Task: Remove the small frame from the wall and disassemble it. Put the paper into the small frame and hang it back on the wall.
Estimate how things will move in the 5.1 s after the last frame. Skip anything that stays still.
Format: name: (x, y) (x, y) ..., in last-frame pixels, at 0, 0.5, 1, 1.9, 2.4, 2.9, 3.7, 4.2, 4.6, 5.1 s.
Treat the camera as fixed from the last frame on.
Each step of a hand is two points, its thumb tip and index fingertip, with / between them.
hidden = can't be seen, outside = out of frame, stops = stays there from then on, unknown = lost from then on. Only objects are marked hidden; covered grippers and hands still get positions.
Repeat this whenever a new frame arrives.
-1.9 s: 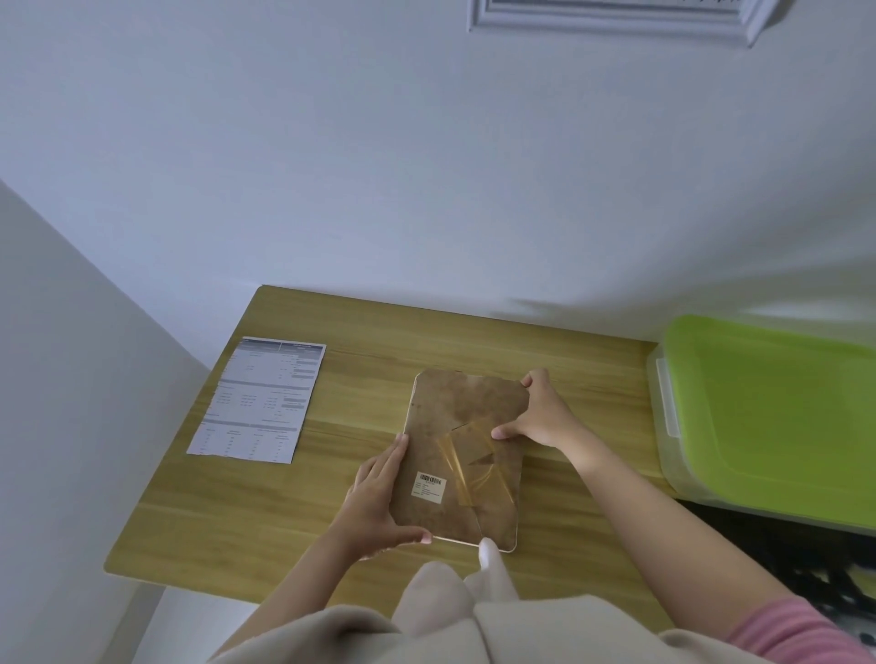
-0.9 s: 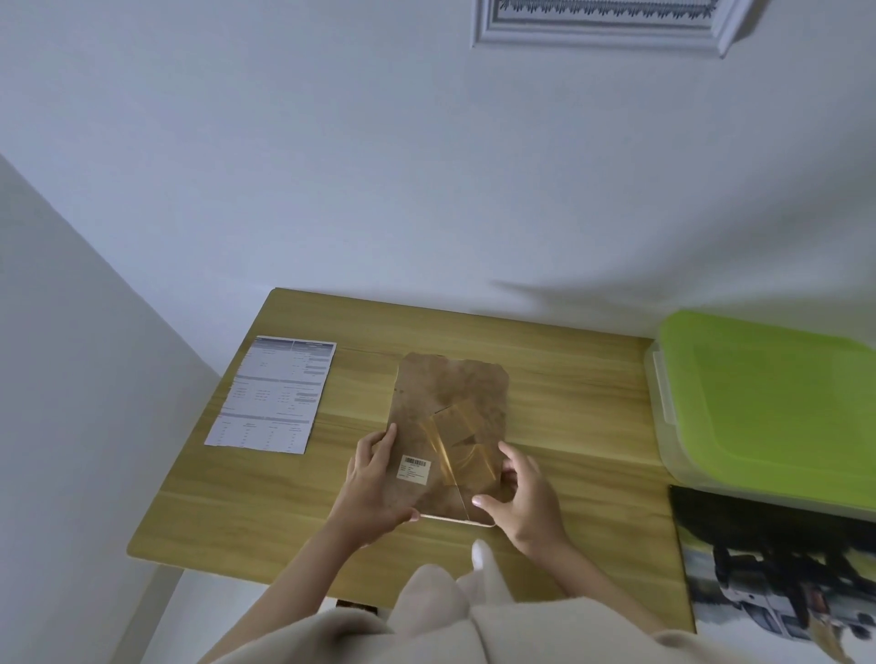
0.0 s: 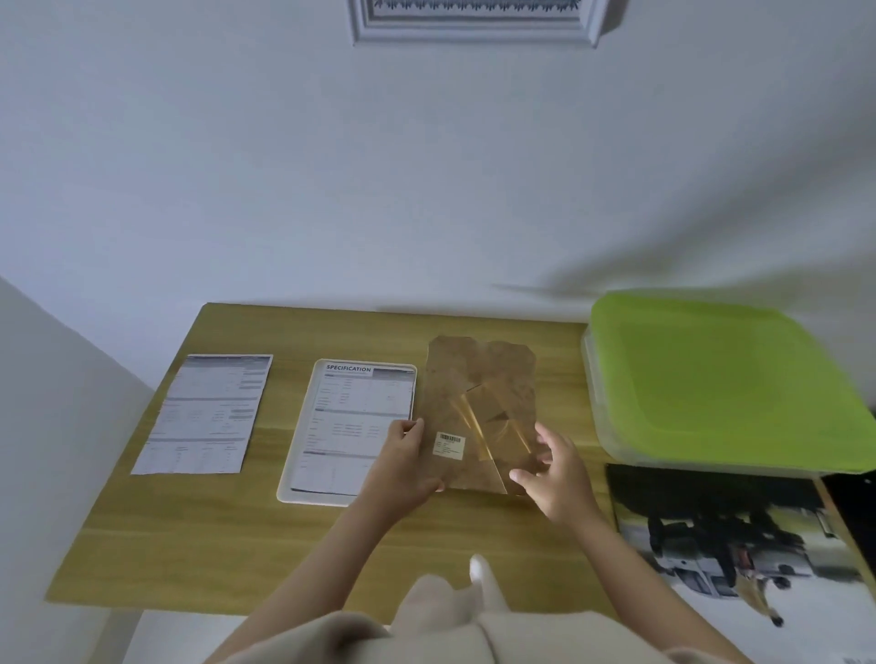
brown frame backing board: (478, 413) (499, 424) stops
sheet headed SPECIFICATION: (353, 427) (353, 427) (353, 427) (358, 428) (353, 423) (378, 423) (663, 574) (685, 544) (682, 546) (675, 534)
left hand: (444, 484)/(419, 417) (474, 486)/(451, 437) (405, 461)/(393, 422) (320, 477)/(311, 406) (318, 476)/(310, 409) (328, 452)/(327, 410) (629, 617)/(614, 558) (661, 588)/(639, 523) (652, 574)/(642, 531) (408, 483)/(388, 439)
right hand: (510, 473)/(536, 423) (534, 474)/(552, 428) (492, 436)/(507, 400) (380, 410)/(402, 367) (382, 416)/(396, 375) (414, 416)/(433, 380) (715, 575)/(719, 549) (729, 543)/(735, 523) (724, 538)/(732, 515) (464, 455)/(470, 432)

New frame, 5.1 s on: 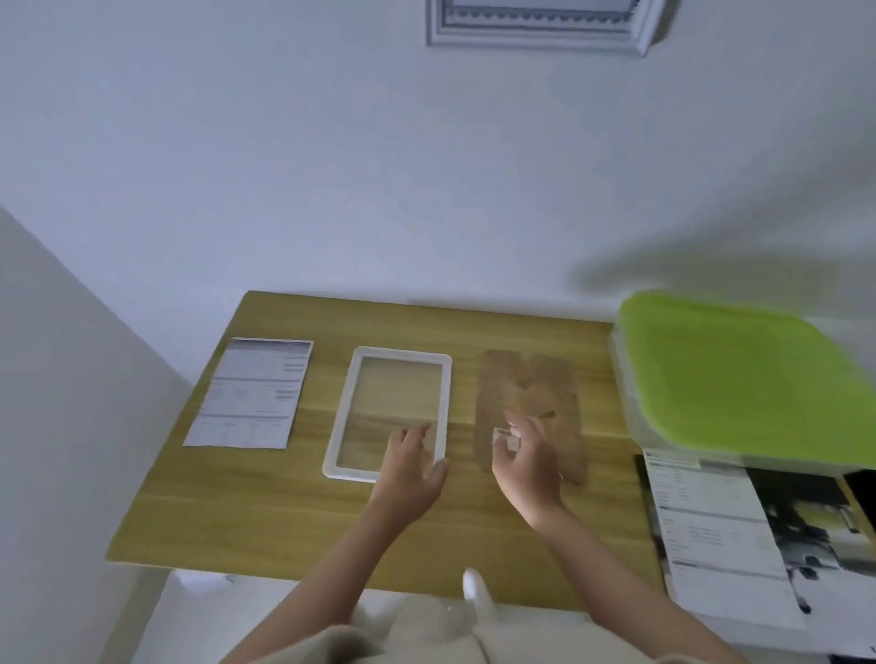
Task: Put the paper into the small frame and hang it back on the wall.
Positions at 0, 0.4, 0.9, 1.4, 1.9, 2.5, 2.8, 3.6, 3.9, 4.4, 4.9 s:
brown frame backing board: (530, 411) (530, 411) (530, 411) (530, 411) (530, 411) (530, 411) (530, 411) (525, 412) (520, 410) (416, 411) (390, 412)
printed sheet with truck photo and tables: (252, 392) (252, 392) (262, 390) (306, 376) (383, 410) (390, 415) (392, 413) (392, 413) (392, 413) (392, 413) hidden
left hand: (447, 459)/(428, 418) (246, 418)/(230, 392) (221, 399)/(210, 380) (259, 384)/(262, 362) (340, 418)/(347, 395) (349, 424)/(353, 393) (366, 414)/(361, 389) (497, 431)/(477, 410) (486, 431)/(471, 399) (374, 437)/(363, 406) (342, 434)/(337, 408)
right hand: (500, 435)/(504, 414) (308, 389)/(323, 369) (281, 384)/(300, 369) (345, 375)/(349, 342) (417, 416)/(414, 389) (423, 419)/(439, 398) (445, 413)/(457, 395) (551, 429)/(578, 417) (547, 428)/(575, 415) (442, 424)/(476, 398) (417, 426)/(441, 407)

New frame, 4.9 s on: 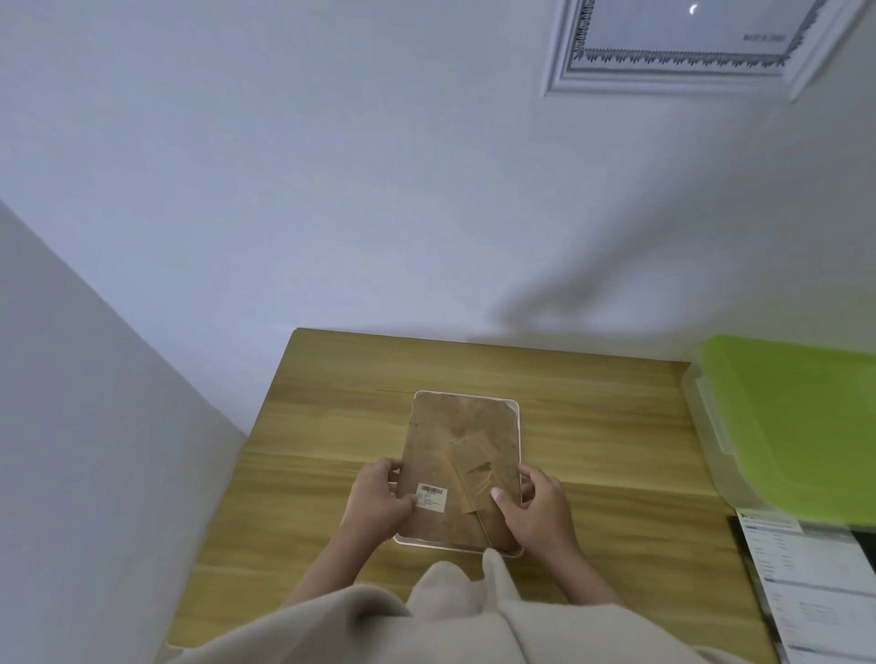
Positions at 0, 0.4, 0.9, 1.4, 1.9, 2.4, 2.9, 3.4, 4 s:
small white picture frame: (461, 471) (461, 471) (462, 469) (463, 467) (463, 467) (463, 462) (466, 466) (461, 376) (493, 362)
printed sheet with truck photo and tables: hidden hidden hidden hidden hidden hidden hidden (453, 374) (495, 361)
left hand: (413, 494)/(404, 464) (407, 501)/(409, 472) (406, 509)/(414, 447) (408, 505)/(419, 445) (418, 532)/(417, 444) (420, 524)/(414, 437) (414, 514)/(423, 450) (469, 460)/(467, 410) (422, 412)/(412, 369)
right hand: (494, 487)/(515, 462) (502, 500)/(516, 471) (502, 501)/(516, 461) (501, 496)/(517, 438) (491, 539)/(517, 437) (492, 527)/(515, 434) (494, 508)/(518, 449) (457, 389)/(485, 329) (543, 378)/(563, 330)

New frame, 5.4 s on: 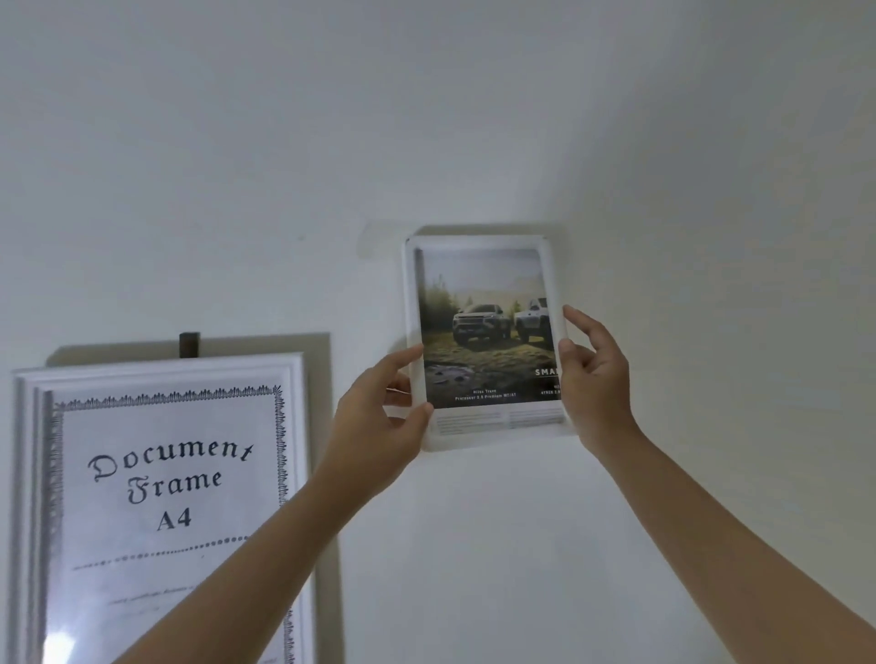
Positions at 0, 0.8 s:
small white picture frame: (487, 340) (484, 358)
left hand: (428, 404)/(425, 348) (428, 451)/(420, 391)
right hand: (567, 343)/(565, 310) (554, 400)/(559, 366)

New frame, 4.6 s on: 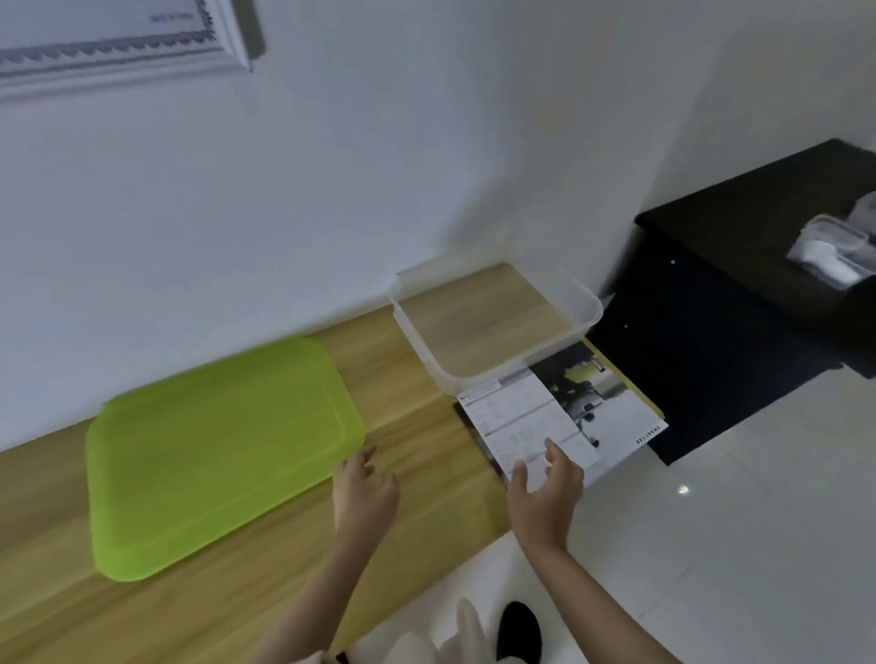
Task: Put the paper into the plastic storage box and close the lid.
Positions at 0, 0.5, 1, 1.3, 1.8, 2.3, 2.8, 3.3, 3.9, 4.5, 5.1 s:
sheet headed SPECIFICATION: (527, 429) (527, 429) (549, 431) (572, 437) (566, 357) (472, 327) (469, 321) (468, 328) stops
large car brochure: (580, 415) (580, 415) (597, 414) (616, 416) (612, 343) (515, 313) (507, 316) stops
green plastic box lid: (222, 452) (222, 452) (222, 452) (222, 452) (222, 452) (222, 452) (222, 452) (222, 452) (222, 452) (243, 442) (314, 383)
left hand: (390, 475)/(375, 449) (521, 460)/(499, 438) (529, 458)/(512, 437) (554, 460)/(536, 438) (542, 380)/(526, 353) (445, 330)/(438, 311) (450, 324)/(437, 307) (432, 344)/(413, 330) (221, 459)/(193, 451) (143, 513)/(107, 502) (227, 452)/(182, 434)
right hand: (520, 466)/(547, 443) (593, 464)/(627, 445) (606, 467)/(639, 441) (640, 452)/(677, 434) (641, 384)/(688, 361) (525, 334)/(566, 318) (520, 335)/(546, 321) (507, 339)/(516, 317) (333, 402)/(345, 369) (309, 420)/(335, 387) (382, 352)/(400, 315)

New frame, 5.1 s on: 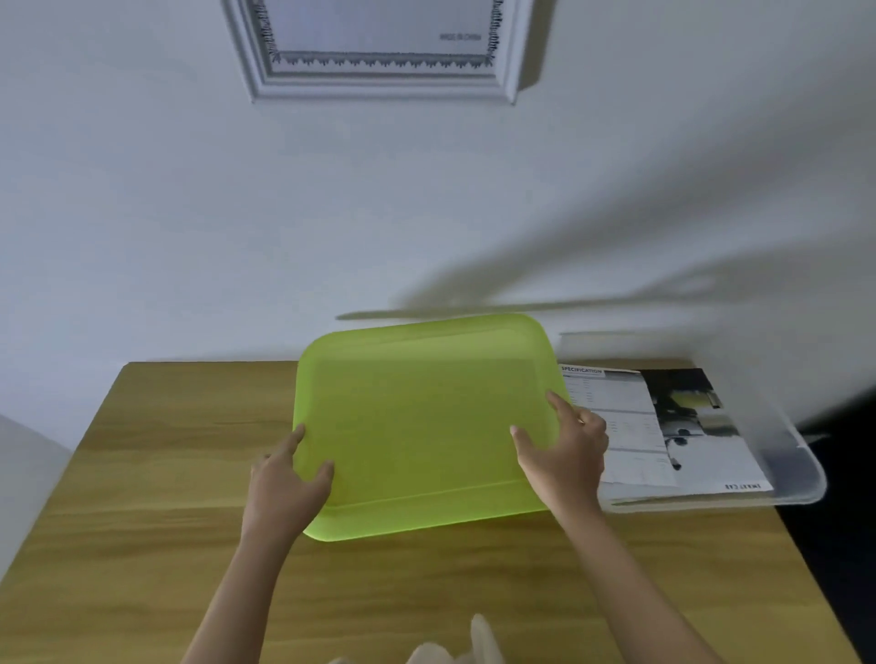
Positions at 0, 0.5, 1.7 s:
green plastic box lid: (433, 422) (653, 420) (664, 424)
left hand: (332, 462)/(303, 422) (584, 449)/(539, 409) (604, 444)/(564, 406)
right hand: (516, 426)/(551, 391) (755, 431)/(780, 399) (757, 433)/(776, 410)

